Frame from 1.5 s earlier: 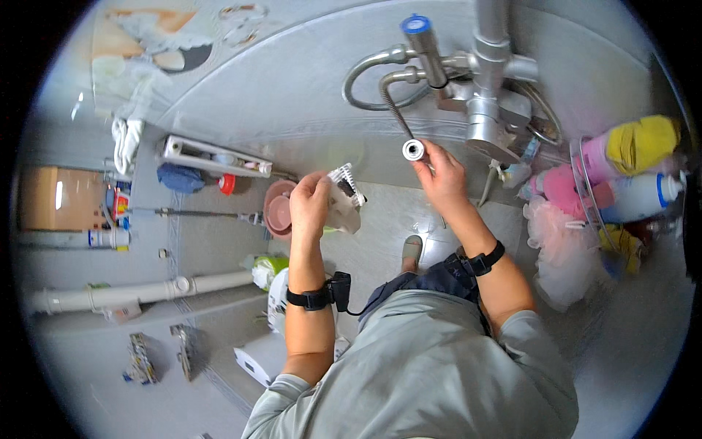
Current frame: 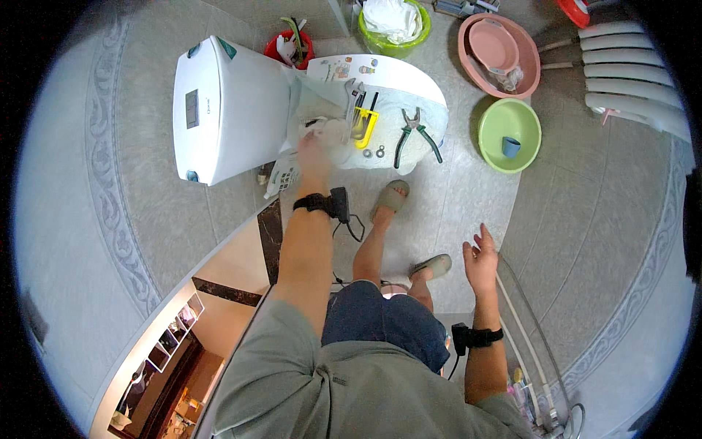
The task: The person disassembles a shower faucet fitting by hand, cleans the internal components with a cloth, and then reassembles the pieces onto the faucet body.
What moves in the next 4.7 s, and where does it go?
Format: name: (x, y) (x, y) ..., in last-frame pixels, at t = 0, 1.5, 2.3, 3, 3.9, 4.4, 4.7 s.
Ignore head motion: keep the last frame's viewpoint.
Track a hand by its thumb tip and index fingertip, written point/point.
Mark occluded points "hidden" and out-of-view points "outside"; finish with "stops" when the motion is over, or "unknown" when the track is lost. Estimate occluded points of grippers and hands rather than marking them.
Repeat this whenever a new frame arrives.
white water pipe with chrome nut fitting: (553, 416) (553, 416) (543, 420) (544, 423) (540, 414) (544, 404) (557, 396)
left hand: (319, 136)/(316, 129) (529, 271)/(529, 266) (539, 415)/(542, 411) (543, 411)/(545, 409) (543, 414)/(546, 408) (533, 396)/(532, 391) (524, 386)/(527, 382)
right hand: (468, 245)/(484, 226) (513, 331)/(511, 329) (543, 402)/(548, 403) (540, 413)/(545, 408) (538, 411)/(543, 406) (540, 407)/(545, 401) (547, 403)/(553, 400)

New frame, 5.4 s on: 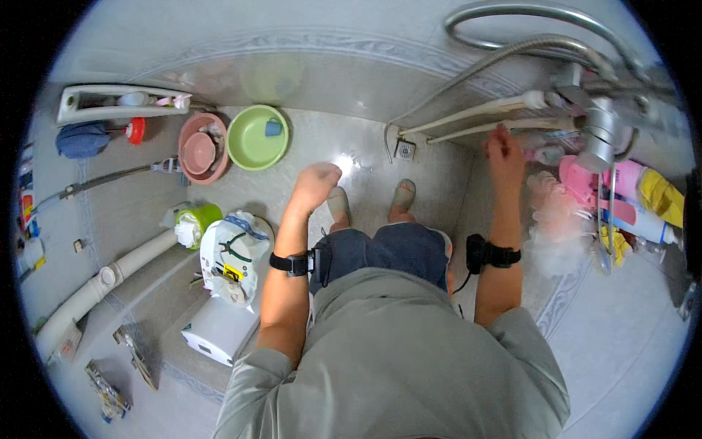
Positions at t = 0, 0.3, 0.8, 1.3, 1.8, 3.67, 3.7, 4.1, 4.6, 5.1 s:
white water pipe with chrome nut fitting: (552, 99) hidden hidden hidden hidden (481, 105) (481, 105) (485, 89) stops
small black rubber O-ring: hidden hidden (420, 165) (424, 168) (441, 206) (531, 106) (532, 107) (532, 105) (529, 98) (524, 99)
left hand: (338, 173)/(336, 174) (354, 189)/(354, 188) (362, 187)/(361, 185) (365, 180)/(363, 178) (381, 199)/(381, 193) (522, 106)/(520, 101) (523, 107)/(521, 101) (524, 105)/(520, 98) (520, 98)/(517, 91) (515, 93)/(508, 87)
right hand: (489, 140)/(489, 132) (436, 198)/(437, 196) (424, 177)/(427, 177) (421, 169)/(423, 170) (443, 208)/(442, 208) (520, 112)/(522, 105) (521, 112)/(523, 106) (522, 110)/(523, 109) (520, 105)/(522, 102) (523, 104)/(523, 101)

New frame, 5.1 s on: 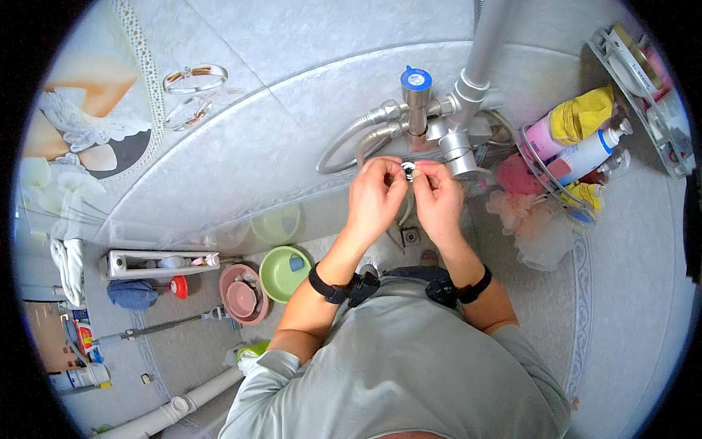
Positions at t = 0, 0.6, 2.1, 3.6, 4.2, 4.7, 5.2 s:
left hand: (400, 172)/(395, 171) (403, 168)/(400, 168) (406, 177)/(406, 166) (408, 179)/(402, 176) (406, 174)/(402, 172) (407, 178)/(411, 169) (409, 175)/(415, 166)

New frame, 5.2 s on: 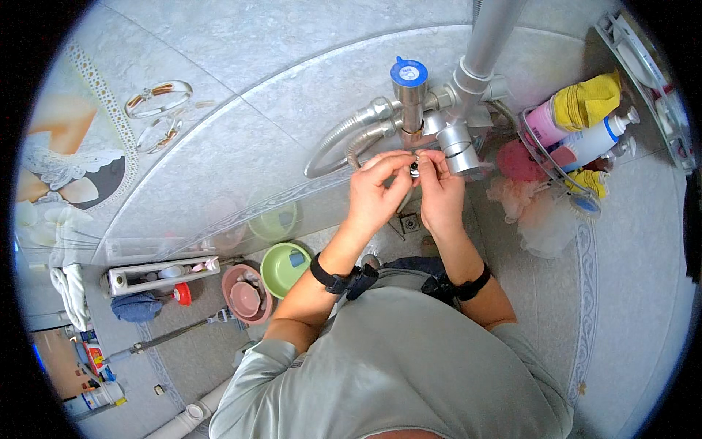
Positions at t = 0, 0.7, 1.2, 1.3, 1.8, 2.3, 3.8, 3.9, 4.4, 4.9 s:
left hand: (404, 170)/(410, 161) (416, 175)/(408, 162) (415, 172)/(407, 162) (415, 174)/(406, 162) (419, 177)/(409, 160) (414, 175)/(407, 165) (416, 170)/(409, 159) (416, 169)/(412, 158) (416, 165)/(414, 160) (414, 177)/(408, 172)
right hand: (423, 157)/(417, 156) (422, 159)/(417, 155) (422, 159)/(415, 151) (420, 161)/(414, 154) (424, 163)/(419, 156) (420, 169)/(418, 156) (420, 164)/(417, 158) (418, 165)/(415, 158) (420, 162)/(421, 157) (418, 175)/(416, 170)

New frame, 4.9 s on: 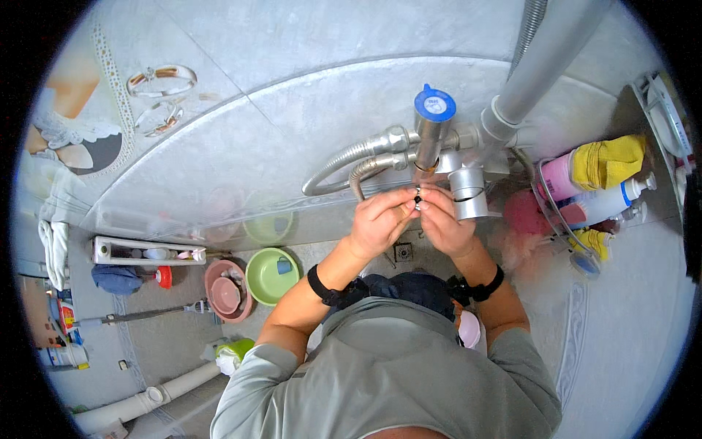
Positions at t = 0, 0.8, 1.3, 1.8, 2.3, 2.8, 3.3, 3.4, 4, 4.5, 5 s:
white water pipe with chrome nut fitting: (418, 200) (417, 204) (420, 207) (416, 202) (413, 191) (412, 189) (410, 189) (414, 189) (437, 160) (448, 110) (472, 147)
left hand: (418, 211)/(412, 205) (411, 213)/(407, 197) (413, 209)/(407, 186) (408, 203)/(412, 194) (408, 203)/(410, 186) (408, 206)/(410, 188) (399, 212)/(395, 186) (389, 219)/(385, 195) (299, 294)/(293, 288) (297, 379)/(299, 379) (298, 386)/(299, 387)
right hand: (421, 209)/(421, 204) (421, 216)/(421, 209) (422, 218)/(421, 211) (419, 214)/(419, 206) (418, 205)/(418, 195) (418, 203)/(417, 195) (417, 202)/(416, 192) (418, 203)/(418, 192) (444, 168)/(445, 154) (458, 120)/(465, 103) (467, 145)/(470, 128)

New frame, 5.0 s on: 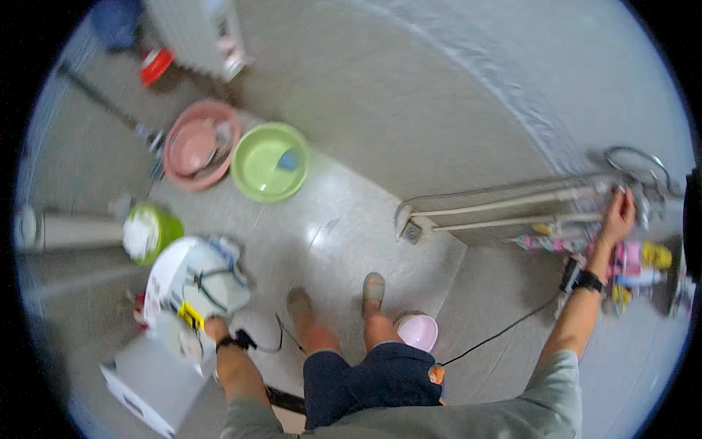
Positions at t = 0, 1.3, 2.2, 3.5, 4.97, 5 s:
white water pipe with chrome nut fitting: (618, 190) (597, 176) (599, 185) stops
left hand: (216, 315)/(216, 317) (596, 166)/(595, 159) (602, 182)/(608, 185) (596, 185)/(603, 187) stops
right hand: (618, 187)/(624, 181) (592, 183)/(602, 182) (594, 189)/(603, 188) stops

